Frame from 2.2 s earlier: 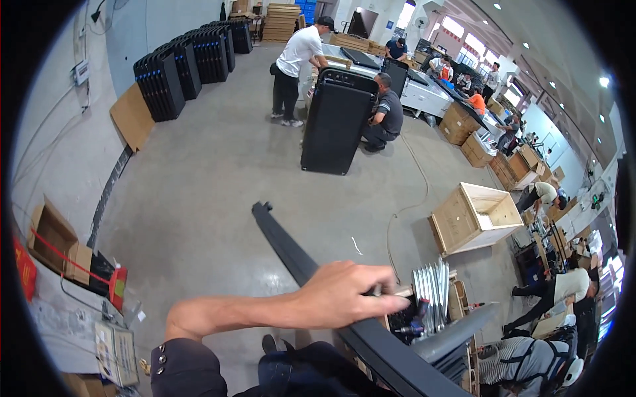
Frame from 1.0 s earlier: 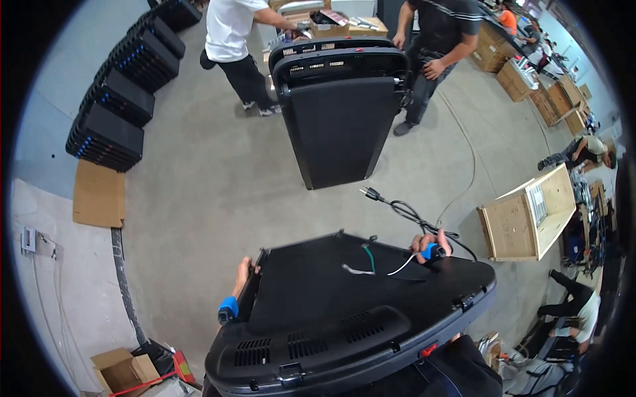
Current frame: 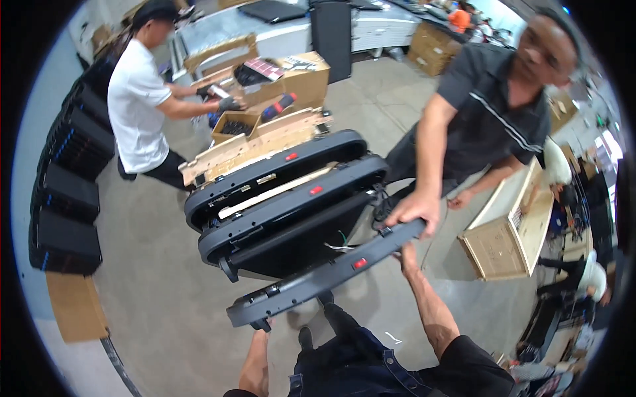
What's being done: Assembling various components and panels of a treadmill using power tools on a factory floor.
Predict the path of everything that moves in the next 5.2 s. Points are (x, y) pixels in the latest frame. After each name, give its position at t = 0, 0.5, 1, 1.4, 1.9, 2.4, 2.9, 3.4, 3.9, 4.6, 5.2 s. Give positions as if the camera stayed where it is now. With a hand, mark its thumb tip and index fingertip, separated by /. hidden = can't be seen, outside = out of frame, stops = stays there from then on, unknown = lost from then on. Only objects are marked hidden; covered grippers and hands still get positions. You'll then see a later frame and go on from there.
assembled black treadmill base: (323, 273) (414, 209) (414, 209) (414, 209) (414, 209) (414, 209) (414, 209) hidden hidden hidden hidden
left hand: (265, 305)/(273, 306) (309, 354)/(311, 355) (334, 392)/(329, 392) outside outside outside outside outside outside unknown
right hand: (405, 239)/(399, 239) outside outside outside outside outside outside outside unknown

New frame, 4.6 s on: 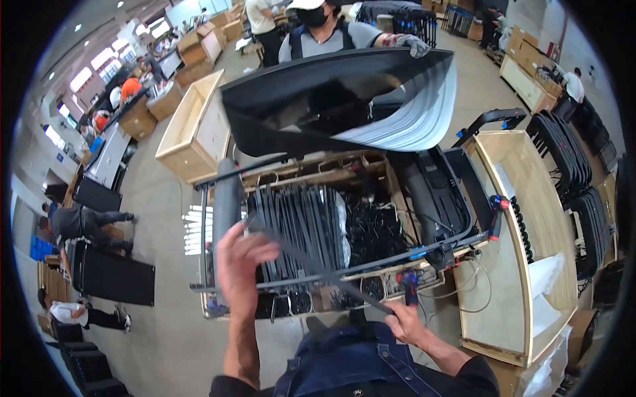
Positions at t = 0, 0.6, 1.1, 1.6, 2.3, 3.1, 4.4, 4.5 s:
long black strip: (323, 272) (312, 217) (307, 231) (320, 231) hidden hidden hidden hidden
treadmill deck with black belt: (338, 102) (299, 196) (294, 201) (281, 201) (303, 218) (294, 220) (297, 224) (297, 224)
left hand: (258, 250)/(245, 223) (292, 256)/(294, 250) (282, 275)/(284, 266) (201, 211)/(221, 220) (228, 272)/(233, 271) (219, 279)/(224, 279) (233, 282)/(238, 277) (234, 283)/(239, 277)
right hand: (386, 317)/(385, 305) (328, 252)/(330, 237) (307, 244)/(311, 229) (312, 248)/(317, 235) (449, 213)/(441, 217) (434, 233)/(438, 248) stops

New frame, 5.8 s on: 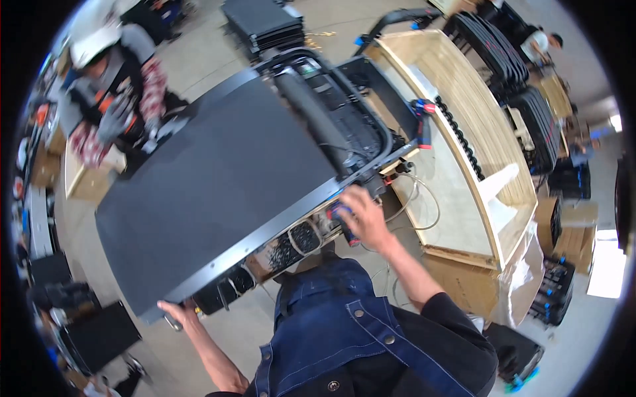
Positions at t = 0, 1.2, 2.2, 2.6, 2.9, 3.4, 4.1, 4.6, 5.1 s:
treadmill deck with black belt: (214, 194) (192, 200) stops
black pneumatic screwdriver: (397, 171) (413, 169) (439, 263) (288, 270) (225, 271) (236, 274) (243, 269) (181, 284) (181, 275)
small dark bolt: hidden hidden hidden hidden hidden (230, 301) (229, 282) hidden hidden
left hand: (155, 306)/(163, 291) (263, 317)/(267, 320) (222, 293)/(216, 291) (210, 294)/(209, 295) (208, 304)/(214, 300) (223, 308)/(227, 298) (221, 285)/(227, 280) (204, 279)/(223, 273) (186, 276)/(188, 271)
right hand: (344, 209)/(344, 193) (406, 169)/(408, 165) (464, 259)/(443, 222) (277, 264)/(272, 221) (216, 251)/(210, 229) (234, 243)/(231, 224) (232, 260)/(238, 227) (188, 286)/(169, 276) (188, 282)/(166, 263)

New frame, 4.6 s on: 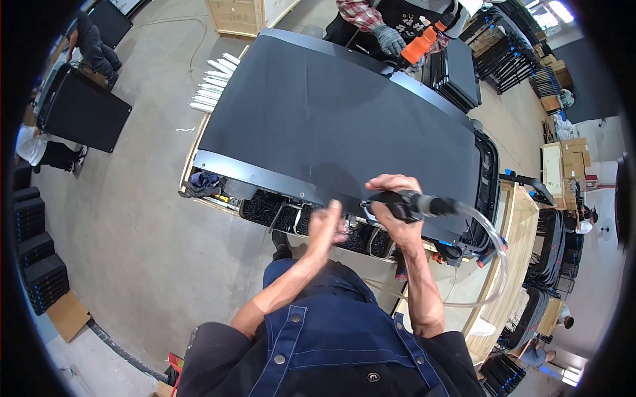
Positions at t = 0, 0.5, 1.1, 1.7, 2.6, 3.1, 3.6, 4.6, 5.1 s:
small silver wrench: (276, 215) hidden hidden hidden (294, 286) (349, 272) (337, 281) (346, 234) (344, 232)
left hand: (333, 201)/(341, 212) (314, 180)/(306, 175) (312, 181)/(310, 180) (280, 212)/(277, 204) (308, 246)/(314, 248) (354, 267)/(348, 259) (348, 241)/(345, 242) (356, 204)/(356, 201) (354, 209)/(355, 211)
right hand: (375, 204)/(387, 184) (371, 201)/(382, 171) (374, 210)/(383, 168) (305, 231)/(308, 225) (321, 246)/(319, 242) (363, 262)/(358, 257) (386, 230)/(389, 217) (373, 217)/(383, 189) (376, 214)/(382, 171)

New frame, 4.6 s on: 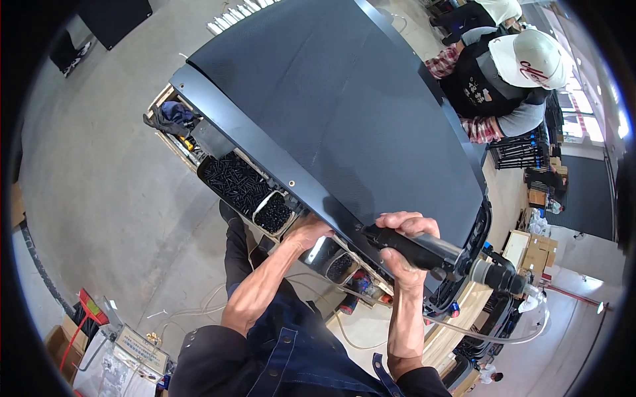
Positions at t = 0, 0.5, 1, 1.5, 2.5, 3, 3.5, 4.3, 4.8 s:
black pneumatic screwdriver: (427, 254) (424, 243) (415, 256) (417, 359) (397, 309) (410, 314) (410, 314) (410, 314) hidden
small silver wrench: (316, 249) (315, 246) (262, 198) (240, 185) stops
orange pneumatic screwdriver: hidden hidden hidden hidden hidden hidden hidden (415, 378) (425, 360)
left hand: (340, 219)/(341, 215) (335, 224)/(335, 226) (250, 198)/(250, 190) (322, 209)/(330, 216) (257, 246)/(256, 250) (281, 237)/(283, 229) (304, 238)/(307, 232) (329, 255)/(326, 259) (354, 301)/(355, 297)
right hand: (380, 255)/(408, 225) (389, 255)/(417, 203) (385, 227)/(416, 215) (419, 351)/(423, 347) (388, 305)/(392, 306) (368, 316)/(369, 312) (367, 303)/(366, 299) (429, 385)/(427, 368) (436, 359)/(443, 346)

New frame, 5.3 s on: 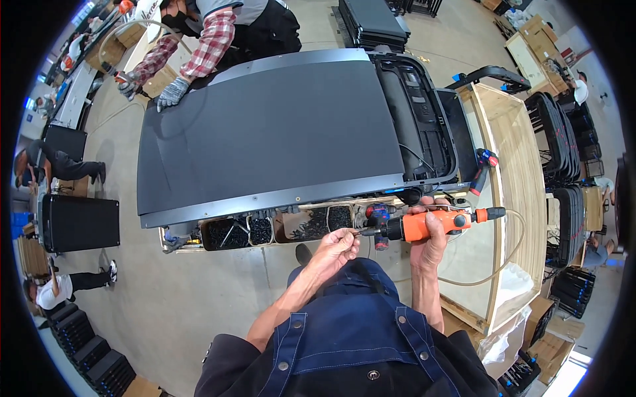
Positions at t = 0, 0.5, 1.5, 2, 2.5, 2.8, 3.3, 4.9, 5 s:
orange pneumatic screwdriver: (429, 224) (457, 209) (432, 161) (444, 151) (440, 161) (431, 160) (443, 152) stops
small black screw: (358, 233) (392, 216) hidden hidden hidden hidden hidden hidden hidden
left hand: (350, 235)/(356, 233) (388, 215)/(388, 216) (370, 231)/(378, 229) (359, 227)/(368, 228) (372, 230)/(375, 231) (372, 236)/(376, 238) (373, 235)/(377, 236) (463, 149)/(450, 144) (462, 149)/(449, 144)
right hand: (431, 215)/(438, 198) (457, 198)/(463, 189) (405, 170)/(412, 149) (418, 149)/(429, 131) (413, 165)/(424, 145) (405, 170)/(407, 150) (419, 154)/(426, 134) (412, 158)/(426, 142) (410, 159)/(425, 141)

